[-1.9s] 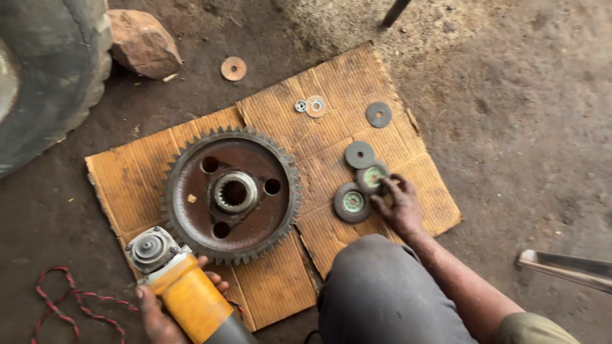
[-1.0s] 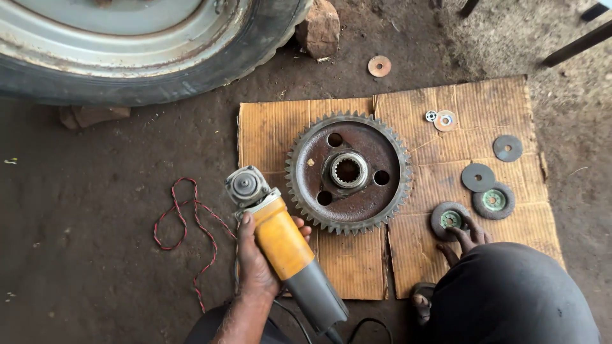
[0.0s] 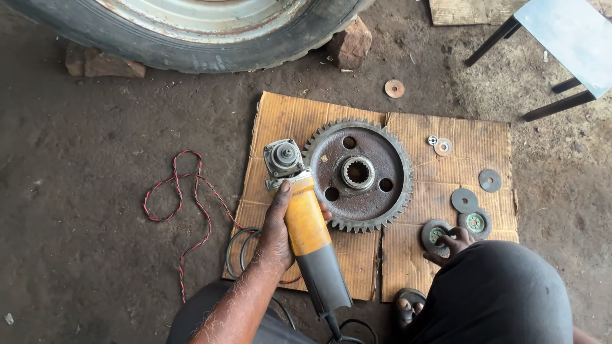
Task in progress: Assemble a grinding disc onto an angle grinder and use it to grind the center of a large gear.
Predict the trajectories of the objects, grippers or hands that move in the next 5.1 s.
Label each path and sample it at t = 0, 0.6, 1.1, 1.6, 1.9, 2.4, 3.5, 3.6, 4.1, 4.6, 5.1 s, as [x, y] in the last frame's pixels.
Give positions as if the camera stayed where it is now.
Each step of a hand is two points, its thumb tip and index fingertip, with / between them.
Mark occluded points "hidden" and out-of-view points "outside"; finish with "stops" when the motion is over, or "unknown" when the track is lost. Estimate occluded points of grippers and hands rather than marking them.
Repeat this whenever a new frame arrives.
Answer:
left hand: [282, 184]/[312, 190] [283, 181]/[314, 186] [290, 181]/[321, 186] [294, 179]/[320, 188] [292, 178]/[319, 187] [292, 180]/[318, 189] [285, 186]/[310, 195] [287, 187]/[312, 197] [283, 188]/[311, 198] [283, 188]/[312, 199] [292, 186]/[317, 195]
right hand: [450, 221]/[452, 214] [429, 327]/[412, 288] outside/[394, 340] outside/[396, 338] outside/[395, 339] [384, 314]/[389, 307] outside outside outside outside [456, 337]/[446, 325]

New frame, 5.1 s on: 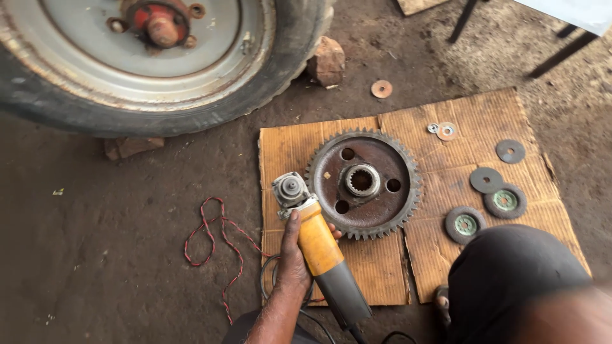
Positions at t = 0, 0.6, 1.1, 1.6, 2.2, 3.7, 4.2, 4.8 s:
yellow and black angle grinder: [319, 247] [324, 246] [322, 252] [328, 248] [328, 249] hidden [352, 247] [335, 254]
left hand: [290, 212]/[319, 214] [297, 214]/[327, 214] [294, 218]/[323, 220] [314, 217]/[327, 213] [328, 227]/[325, 215] unknown
right hand: [446, 318]/[439, 309] [556, 194]/[544, 190] unknown

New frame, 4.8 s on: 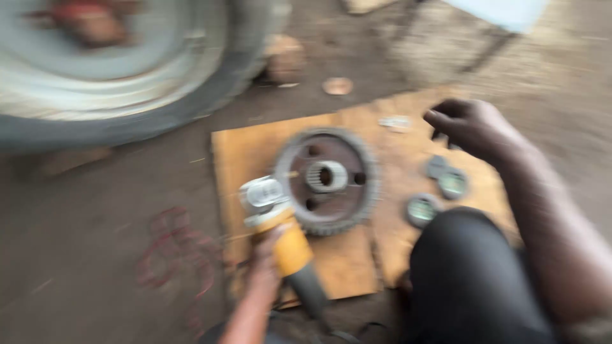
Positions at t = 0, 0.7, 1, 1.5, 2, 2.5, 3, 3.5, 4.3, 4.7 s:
yellow and black angle grinder: [288, 245] [251, 257] [250, 259] [260, 262] [280, 262] [290, 258] [299, 254] [302, 254] [303, 247] [274, 259]
green-centered grinding disc: [423, 210] [423, 210] [432, 210] [453, 182] [421, 200] [403, 137] [281, 181] [275, 197] [266, 186] [228, 205]
left hand: [281, 226]/[283, 216] [246, 249]/[255, 239] [247, 252]/[253, 241] [254, 248]/[258, 236] [272, 240]/[275, 229] [285, 235]/[289, 223] [295, 227]/[300, 214] [301, 226]/[306, 212] [297, 219]/[304, 203] [254, 237]/[270, 221]
right hand: [423, 119]/[427, 119] [441, 199]/[459, 183] [430, 209]/[440, 197] [457, 184]/[448, 181] [423, 194]/[420, 194] [425, 134]/[415, 130] [319, 160]/[303, 145] [303, 177]/[296, 169] [299, 158]/[312, 168] [478, 120]/[471, 131]

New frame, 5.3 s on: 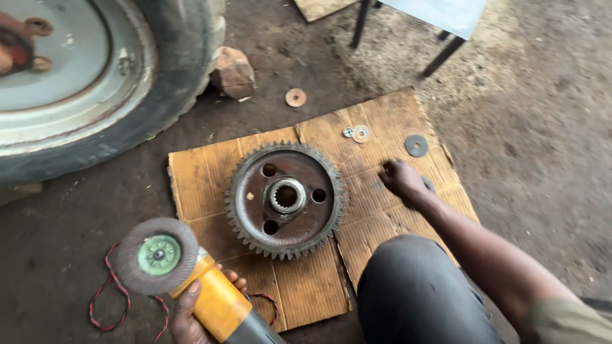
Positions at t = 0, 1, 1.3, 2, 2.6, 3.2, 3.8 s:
yellow and black angle grinder: [218, 303] [202, 279] [196, 283] [219, 257] stops
green-centered grinding disc: [158, 255] [149, 216] [140, 225] [163, 193] [162, 189] [161, 188] [166, 187]
small silver lock nut: [348, 132] [348, 132] [348, 132] [196, 131] [165, 172] [153, 194] [159, 191]
left hand: [192, 287]/[216, 267] [181, 252]/[200, 239] [174, 259]/[191, 244] [191, 232]/[201, 217] [191, 232]/[204, 215] stops
right hand: [379, 172]/[382, 165] [302, 119]/[300, 110] [264, 169]/[253, 154] [194, 130]/[198, 132] [160, 192]/[154, 180] [152, 213]/[137, 200] [154, 215]/[137, 193]

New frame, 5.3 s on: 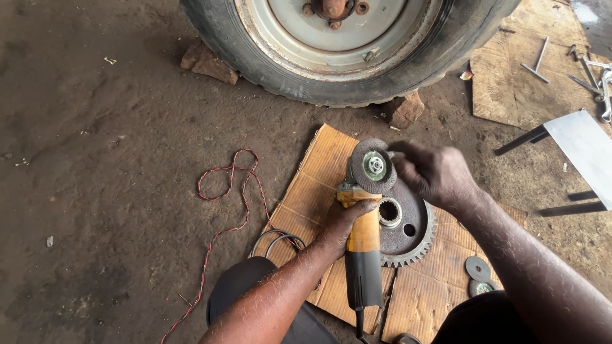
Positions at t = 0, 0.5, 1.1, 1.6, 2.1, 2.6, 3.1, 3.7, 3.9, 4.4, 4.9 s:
yellow and black angle grinder: [363, 233] [362, 233] [359, 225] [356, 219] [369, 221] [369, 227] [361, 229] [365, 232] [364, 233] [364, 227] [365, 238]
green-centered grinding disc: [374, 166] [374, 166] [379, 165] [391, 172] [403, 164] [397, 169] [391, 170] [399, 176] [399, 177] [394, 171] [394, 182]
left hand: [372, 204]/[371, 197] [372, 203]/[368, 195] [376, 206]/[368, 192] [380, 213]/[354, 189] [374, 196]/[373, 186] [355, 187]/[379, 191] [346, 180]/[372, 189] [352, 187]/[375, 189] [352, 186]/[375, 190] [353, 182]/[375, 185] [363, 189]/[381, 192]
right hand: [395, 158]/[402, 161] [385, 171]/[398, 169] [383, 179]/[393, 161] [396, 169]/[398, 167] [410, 163]/[392, 148] [414, 158]/[385, 164] [405, 184]/[389, 142] [417, 184]/[389, 146] [414, 172]/[390, 157] [404, 162]/[382, 129] [406, 164]/[384, 151]

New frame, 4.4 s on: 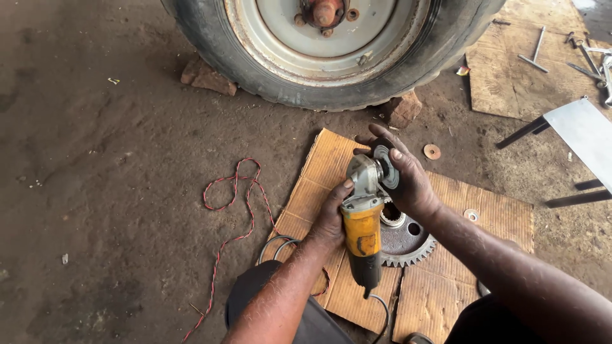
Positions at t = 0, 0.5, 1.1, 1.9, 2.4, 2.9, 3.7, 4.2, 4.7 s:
yellow and black angle grinder: [362, 225] [364, 235] [427, 236] [453, 258] [461, 256] [466, 258] [487, 247] [471, 240] [433, 166]
green-centered grinding disc: [386, 167] [388, 178] [461, 197] [496, 235] [503, 234] [502, 233] [527, 220] [499, 201] [433, 109]
left hand: [347, 181]/[370, 182] [358, 187]/[377, 188] [427, 218]/[435, 206] [465, 260]/[460, 241] [473, 266]/[465, 240] [480, 271]/[467, 235] [497, 264]/[482, 229] [494, 263]/[470, 220] [469, 168]/[432, 142]
right hand: [393, 156]/[372, 127] [398, 159]/[377, 148] [481, 188]/[442, 156] [519, 226]/[472, 195] [526, 224]/[472, 198] [544, 224]/[488, 198] [565, 204]/[510, 191] [546, 181]/[482, 167] [406, 216]/[432, 167]

